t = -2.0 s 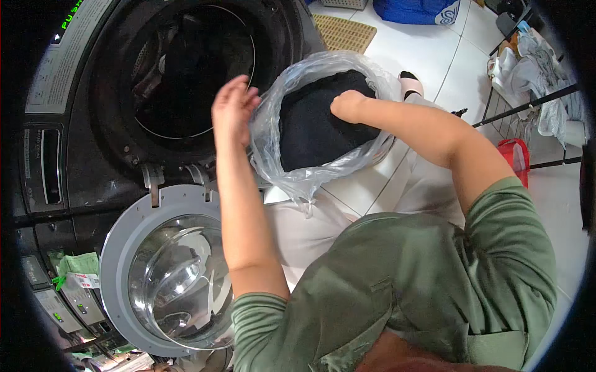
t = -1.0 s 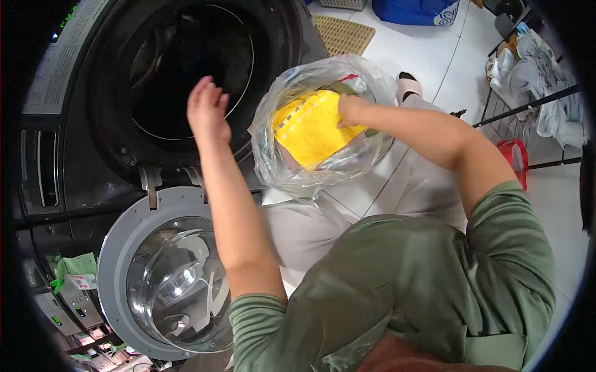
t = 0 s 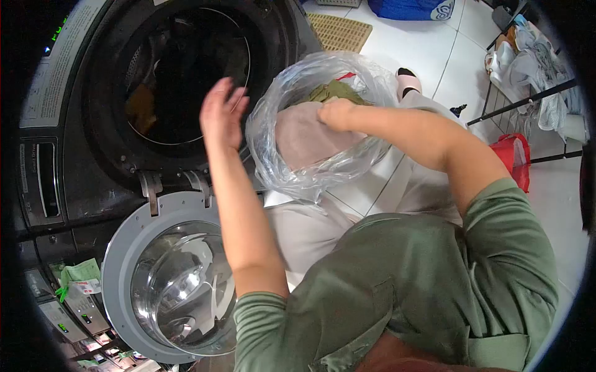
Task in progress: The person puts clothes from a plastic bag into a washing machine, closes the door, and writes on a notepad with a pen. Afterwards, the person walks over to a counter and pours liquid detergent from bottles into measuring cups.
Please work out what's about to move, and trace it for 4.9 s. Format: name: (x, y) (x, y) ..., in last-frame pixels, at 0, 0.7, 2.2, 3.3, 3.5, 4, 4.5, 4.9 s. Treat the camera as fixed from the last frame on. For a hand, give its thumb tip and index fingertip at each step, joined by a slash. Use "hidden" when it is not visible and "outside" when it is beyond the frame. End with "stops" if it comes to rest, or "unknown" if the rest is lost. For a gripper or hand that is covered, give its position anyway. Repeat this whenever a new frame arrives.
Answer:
dusty pink garment: (312, 135) (171, 86) hidden hidden hidden hidden hidden hidden
olive green garment: (337, 93) (319, 124) (175, 96) hidden hidden hidden hidden hidden
pink leopard-print garment: hidden hidden (295, 95) (176, 113) stops
mustard yellow garment: hidden hidden (350, 120) (304, 125) (257, 101) (179, 139) stops
light gray garment: hidden hidden hidden (323, 135) (323, 135) (323, 121) (324, 126) (254, 124)
left hand: (221, 86)/(224, 80) (208, 87)/(204, 85) (309, 128)/(300, 102) (294, 123)/(279, 102) (228, 91)/(226, 86) (219, 102)/(221, 97) (221, 103)/(227, 98) (227, 103)/(231, 106)
right hand: (327, 126)/(327, 117) (351, 118)/(353, 108) (297, 36)/(291, 46) (290, 119)/(285, 117) (281, 80)/(279, 78) (333, 140)/(330, 133) (305, 129)/(309, 124) (272, 79)/(271, 80)

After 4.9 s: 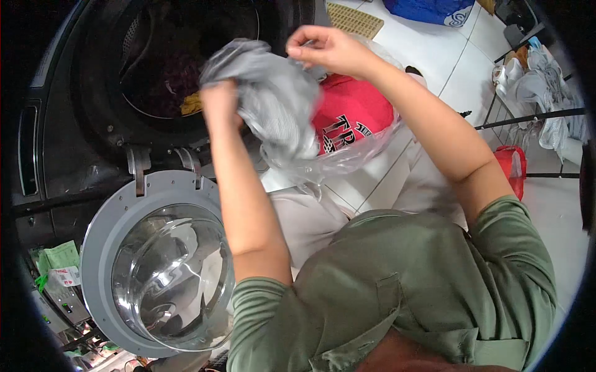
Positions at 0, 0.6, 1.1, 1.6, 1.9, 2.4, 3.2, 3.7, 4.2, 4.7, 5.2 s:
light gray garment: (270, 98) (222, 49) stops
red jersey with lettering: (352, 113) (340, 104) (309, 75) (155, 65) (155, 65) hidden hidden hidden hidden hidden hidden
red and white striped garment: hidden hidden hidden (307, 97) (291, 96) (155, 65) hidden hidden hidden hidden hidden
black and blue patterned garment: hidden (347, 117) (347, 117) (347, 117) (347, 117) (325, 116) (242, 100) (181, 95) hidden hidden hidden
red towel: hidden hidden hidden hidden hidden (361, 131) (337, 114) (309, 109) (169, 77) stops
beige garment: hidden hidden hidden hidden hidden hidden (324, 85) (324, 85) (337, 111) (338, 67) (338, 93)
left hand: (232, 76)/(236, 80) (199, 77)/(206, 71) (322, 88)/(303, 61) (184, 79)/(188, 73) (290, 83)/(285, 82) (262, 85)/(246, 53) (185, 80)/(188, 73) (292, 67)/(280, 51) (196, 83)/(201, 77) (231, 63)/(229, 55) (327, 113)/(320, 104)
right hand: (292, 54)/(289, 55) (319, 85)/(323, 87) (306, 23)/(290, 23) (342, 96)/(342, 89) (281, 66)/(280, 69) (316, 105)/(303, 99) (356, 128)/(356, 124) (290, 23)/(280, 27) (342, 136)/(340, 134) (346, 30)/(344, 34) (368, 87)/(369, 74)

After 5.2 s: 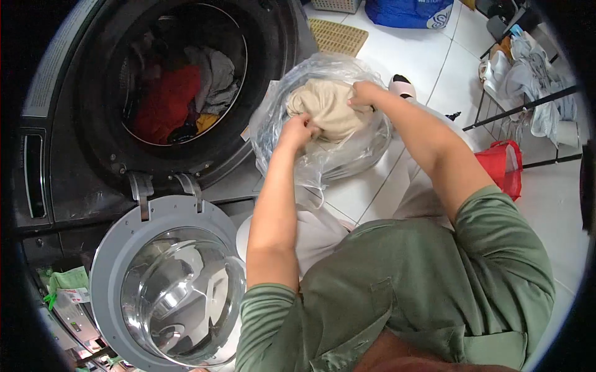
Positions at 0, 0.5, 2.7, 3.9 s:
beige garment: (328, 110) (300, 74) (159, 95) hidden
taupe garment: (318, 146) (318, 146) hidden (153, 103)
dark brown garment: hidden hidden (341, 135) (343, 121)
left hand: (317, 131)/(310, 123) (287, 111)/(266, 92) unknown
right hand: (356, 101)/(356, 88) (295, 36)/(294, 38) unknown

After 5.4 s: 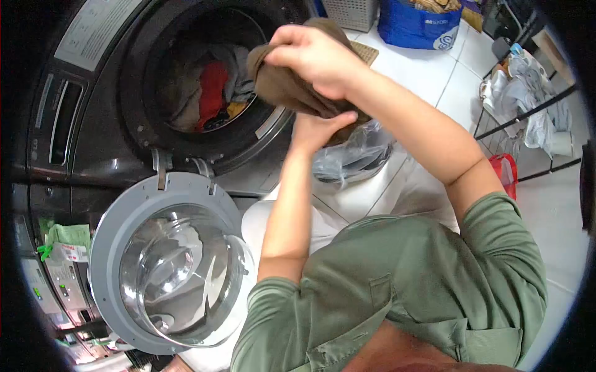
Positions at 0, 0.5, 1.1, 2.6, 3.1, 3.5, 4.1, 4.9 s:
clear plastic bag: (352, 149) (338, 124) (323, 113) stops
dark brown garment: (303, 84) (210, 63) (258, 80) stops
blue and white cloth: hidden hidden hidden (342, 129) (348, 135) (290, 103) (189, 89) (189, 89)
pale green garment: hidden hidden hidden (313, 112) (313, 112) (313, 112) (303, 107) (178, 69)
left hand: (322, 102)/(295, 83) (161, 78)/(167, 67) (229, 91)/(228, 88) (293, 104)/(276, 78) (210, 93)/(201, 94) (291, 103)/(288, 98) (268, 93)/(257, 79) (202, 94)/(203, 90)
right hand: (275, 54)/(274, 51) (331, 84)/(336, 82) (321, 111)/(325, 106) (277, 56)/(285, 62) (356, 147)/(347, 131) (283, 83)/(281, 81) (285, 98)/(283, 94) (352, 136)/(347, 126)

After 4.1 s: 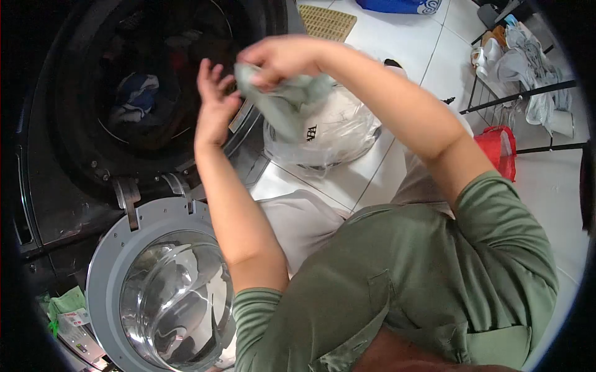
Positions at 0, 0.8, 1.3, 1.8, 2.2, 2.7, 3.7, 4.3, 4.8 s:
pale green garment: (284, 98) (122, 78) hidden hidden hidden hidden hidden hidden hidden
off-white shirt with lettering: (331, 126) (326, 127) (241, 67) (126, 76) (126, 76) (126, 76) (126, 76) hidden hidden
black shirt with white print: hidden (311, 97) (311, 97) (325, 121) (326, 105) (279, 82) hidden (206, 76) (206, 76)
cream cloth with orange trim: hidden hidden hidden hidden (333, 125) (333, 125) (290, 59) (132, 46) (133, 60)
gray and black jacket: hidden hidden hidden hidden hidden hidden (334, 116) (327, 111) (336, 88)
left hand: (236, 84)/(220, 67) (156, 101)/(158, 93) (275, 84)/(230, 56) (141, 106)/(149, 93) (151, 101)/(158, 85) (256, 67)/(252, 56) (228, 76)/(217, 59) (109, 62)/(116, 48) (226, 58)/(215, 36)
right hand: (259, 87)/(256, 82) (340, 116)/(333, 105) (191, 46)/(192, 41) (337, 111)/(345, 106) (312, 90)/(316, 91) (243, 19)/(246, 33) (276, 48)/(276, 37) (339, 113)/(337, 97) (304, 59)/(300, 54)

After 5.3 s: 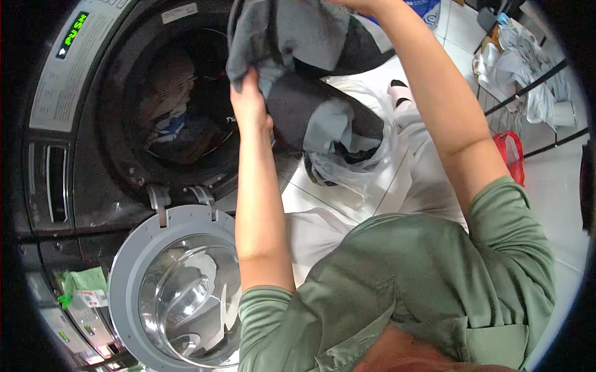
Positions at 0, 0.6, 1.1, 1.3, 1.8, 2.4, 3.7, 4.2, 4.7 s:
clear plastic bag: (359, 149) (359, 149) (359, 149) (359, 149) (359, 149) (359, 149) (359, 149) (348, 111) (351, 130)
gray and black jacket: (307, 74) (316, 53) (211, 72) (189, 76) (201, 71) (204, 76) stops
small black garment: hidden hidden (343, 131) (343, 131) (340, 131) (312, 97) (214, 61) hidden hidden
lime green towel: hidden hidden hidden hidden hidden (340, 133) (340, 133) (347, 144) (335, 82)
left hand: (254, 66)/(255, 63) (276, 105)/(299, 91) (179, 87)/(182, 80) (155, 63)/(149, 70) (191, 45)/(180, 51) (306, 112)/(293, 92) (235, 79)/(232, 75) (342, 157)/(337, 149) (341, 111)/(315, 84)
right hand: (278, 6)/outside outside (260, 105)/(249, 86) (316, 98)/(320, 94) (347, 135)/(344, 123) (293, 77)/(289, 67) (316, 43)/(322, 47) (341, 80)/(333, 68) (332, 97)/(328, 91)

